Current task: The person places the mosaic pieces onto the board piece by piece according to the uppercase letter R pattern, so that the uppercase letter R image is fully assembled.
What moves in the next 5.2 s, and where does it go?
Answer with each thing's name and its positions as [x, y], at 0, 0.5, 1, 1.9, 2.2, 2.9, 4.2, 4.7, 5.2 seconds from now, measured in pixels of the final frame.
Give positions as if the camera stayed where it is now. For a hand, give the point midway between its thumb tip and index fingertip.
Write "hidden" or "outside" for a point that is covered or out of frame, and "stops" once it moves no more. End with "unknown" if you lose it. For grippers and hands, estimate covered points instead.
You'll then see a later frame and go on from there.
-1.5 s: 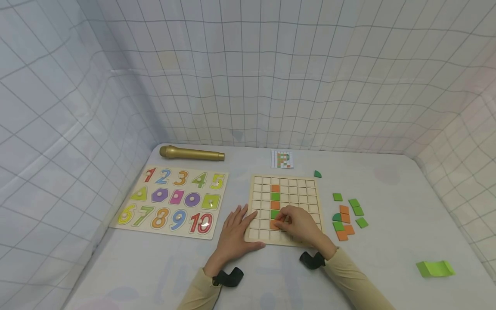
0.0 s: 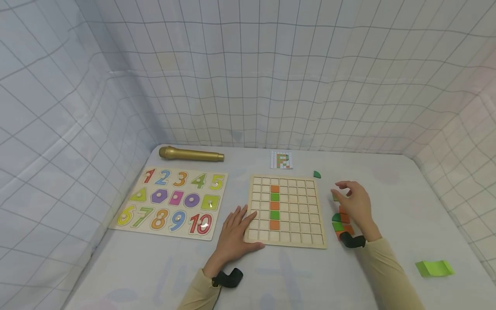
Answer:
light green square tile: [335, 198] [336, 197] [337, 196] [336, 198] [334, 198] [289, 218] [274, 236] stops
right hand: [326, 188] [327, 192] [326, 195] [327, 199] [326, 199] [283, 221] [267, 235] [269, 236] [299, 211]

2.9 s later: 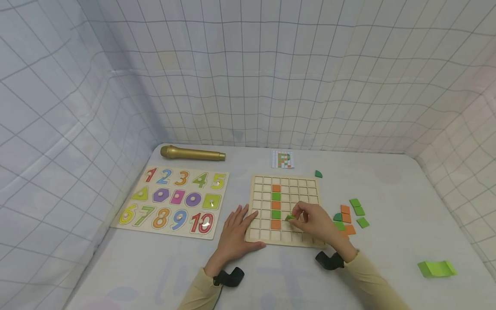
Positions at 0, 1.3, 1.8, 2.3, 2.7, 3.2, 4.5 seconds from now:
light green square tile: [291, 218] [275, 235] stops
right hand: [284, 220] [269, 235] [270, 235] [300, 210] [330, 196] [345, 195] [347, 203]

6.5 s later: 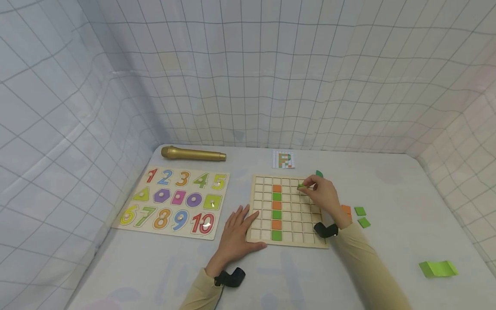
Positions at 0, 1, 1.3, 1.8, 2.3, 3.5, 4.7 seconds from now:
light green square tile: [301, 186] [285, 188] stops
right hand: [294, 189] [278, 188] [278, 189] [278, 190] [279, 188] [321, 184] [337, 203]

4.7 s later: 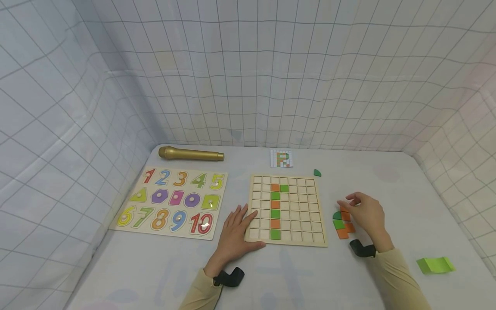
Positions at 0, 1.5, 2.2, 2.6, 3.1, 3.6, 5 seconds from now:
orange square tile: [344, 208] [339, 204] [317, 190] [301, 187] [294, 188] stops
right hand: [335, 202] [331, 204] [308, 192] [293, 187] [286, 187] stops

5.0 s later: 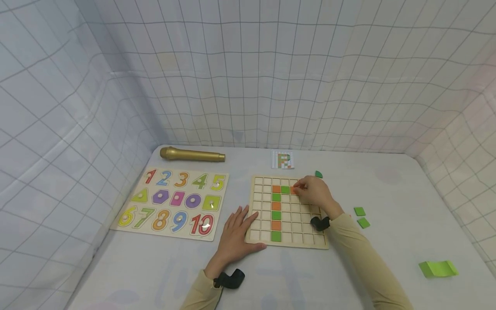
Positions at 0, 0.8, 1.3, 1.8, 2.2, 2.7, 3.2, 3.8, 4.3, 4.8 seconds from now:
dark green quarter-circle tile: [319, 174] [319, 174] [318, 174] [318, 173] [318, 173] [317, 173] [318, 172] [312, 174] [304, 185] [302, 191]
right hand: [286, 188] [299, 173] [307, 170] [310, 172] [311, 173] [310, 175] [310, 175] [305, 177] [297, 187] [296, 191]

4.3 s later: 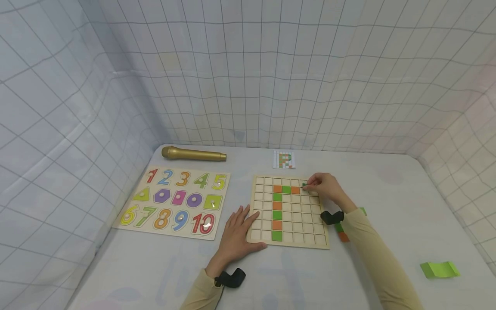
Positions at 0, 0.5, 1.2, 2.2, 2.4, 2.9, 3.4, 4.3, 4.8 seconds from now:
right hand: [299, 187] [297, 190] [297, 191] [299, 190] [306, 187] [332, 187] [346, 194] [352, 208] [353, 212]

